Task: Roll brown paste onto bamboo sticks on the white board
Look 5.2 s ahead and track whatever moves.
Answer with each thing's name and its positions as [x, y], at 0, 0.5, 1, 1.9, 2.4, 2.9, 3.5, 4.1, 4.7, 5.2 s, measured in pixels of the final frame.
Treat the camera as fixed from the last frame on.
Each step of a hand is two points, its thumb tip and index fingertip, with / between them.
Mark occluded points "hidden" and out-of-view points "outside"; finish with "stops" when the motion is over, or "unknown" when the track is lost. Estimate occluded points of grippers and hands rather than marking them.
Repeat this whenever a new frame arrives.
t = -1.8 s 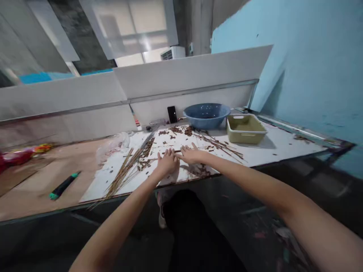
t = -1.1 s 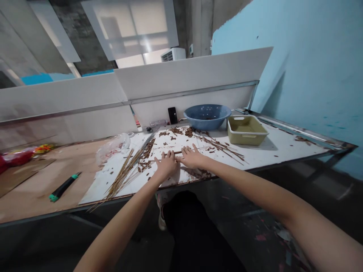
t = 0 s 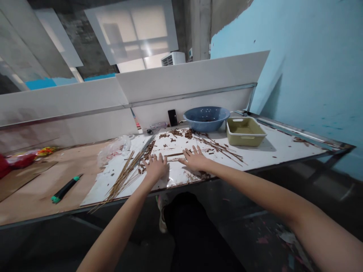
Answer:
left hand: [166, 161]/[162, 154] [166, 157]/[162, 148] [182, 164]/[179, 153] [178, 159]/[177, 150] [179, 159]/[176, 150] [178, 160]/[175, 152] [183, 162]/[182, 150] [181, 161]/[180, 150] [180, 163]/[178, 154] [178, 163]/[177, 155]
right hand: [179, 162]/[181, 152] [182, 167]/[181, 158] [183, 163]/[173, 158] [180, 160]/[173, 153] [181, 159]/[176, 153] [179, 161]/[180, 153] [178, 161]/[174, 151] [178, 157]/[179, 150] [180, 163]/[182, 154] [182, 169]/[183, 158]

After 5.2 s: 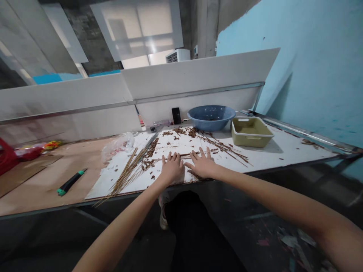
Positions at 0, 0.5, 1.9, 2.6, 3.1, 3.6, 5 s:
left hand: [181, 160]/[179, 153] [181, 160]/[178, 152] [185, 159]/[183, 148] [183, 160]/[181, 149] [182, 155]/[179, 147] [180, 154]/[177, 147] [177, 153]/[173, 147]
right hand: [185, 166]/[185, 155] [187, 163]/[187, 154] [182, 159]/[178, 148] [182, 158]/[182, 150] [182, 157]/[181, 147] stops

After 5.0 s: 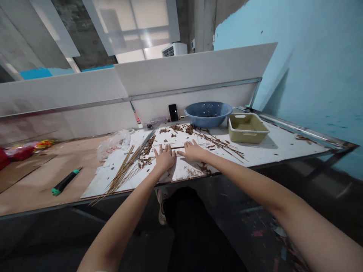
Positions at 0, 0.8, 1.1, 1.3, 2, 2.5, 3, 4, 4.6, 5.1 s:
left hand: [174, 152]/[170, 146] [172, 152]/[169, 146] [179, 160]/[175, 149] [183, 158]/[182, 147] [179, 161]/[177, 150] [177, 158]/[175, 149] [175, 155]/[176, 149] [174, 156]/[172, 149] [173, 151]/[170, 145] [170, 152]/[167, 146]
right hand: [176, 155]/[181, 145] [178, 154]/[182, 146] [176, 160]/[180, 149] [172, 155]/[173, 146] [175, 157]/[181, 148] [176, 158]/[181, 148] [176, 159]/[181, 148] [177, 161]/[179, 149] [177, 154]/[180, 145] [177, 154]/[179, 146]

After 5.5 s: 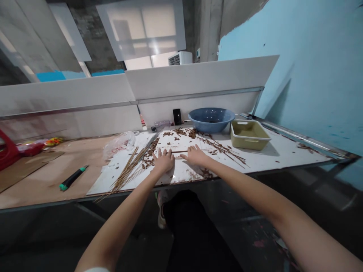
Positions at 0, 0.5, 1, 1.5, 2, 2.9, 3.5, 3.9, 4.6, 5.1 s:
left hand: [172, 156]/[170, 150] [171, 156]/[169, 150] [163, 151]/[157, 145] [181, 160]/[181, 151] [179, 157]/[177, 148] [179, 156]/[176, 148] [179, 156]/[176, 149] [179, 153]/[175, 147] [180, 161]/[178, 152] [181, 153]/[179, 146]
right hand: [180, 157]/[187, 149] [179, 156]/[188, 147] [181, 155]/[187, 147] [175, 162]/[175, 150] [174, 157]/[179, 148] [178, 157]/[181, 149] [182, 159]/[183, 151] [182, 156]/[186, 148] [187, 166]/[191, 153] [196, 156]/[203, 148]

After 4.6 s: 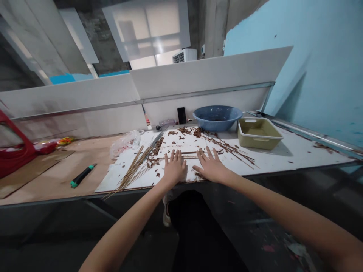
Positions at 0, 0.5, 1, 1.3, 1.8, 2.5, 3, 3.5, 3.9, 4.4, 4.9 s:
left hand: [185, 160]/[182, 150] [185, 152]/[184, 145] [184, 152]/[181, 144] [184, 152]/[181, 144] [183, 152]/[184, 146] [184, 152]/[185, 147] [186, 153]/[186, 146] [186, 156]/[187, 148] [185, 157]/[186, 150] [183, 155]/[183, 148] [182, 154]/[181, 148]
right hand: [192, 165]/[196, 152] [201, 155]/[208, 147] [213, 147]/[214, 150] [216, 147]/[212, 148] [215, 145]/[217, 151] [222, 155]/[224, 132] [214, 151]/[211, 142] [188, 157]/[183, 149] [189, 157]/[182, 150] [185, 158]/[185, 150] [184, 156]/[186, 147]

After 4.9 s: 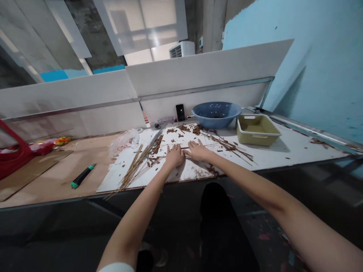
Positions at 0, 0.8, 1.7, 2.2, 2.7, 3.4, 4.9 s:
left hand: [182, 153]/[181, 147] [189, 160]/[188, 148] [187, 159]/[185, 149] [184, 154]/[181, 148] [183, 152]/[181, 147] [181, 157]/[179, 150] [178, 157]/[174, 151]

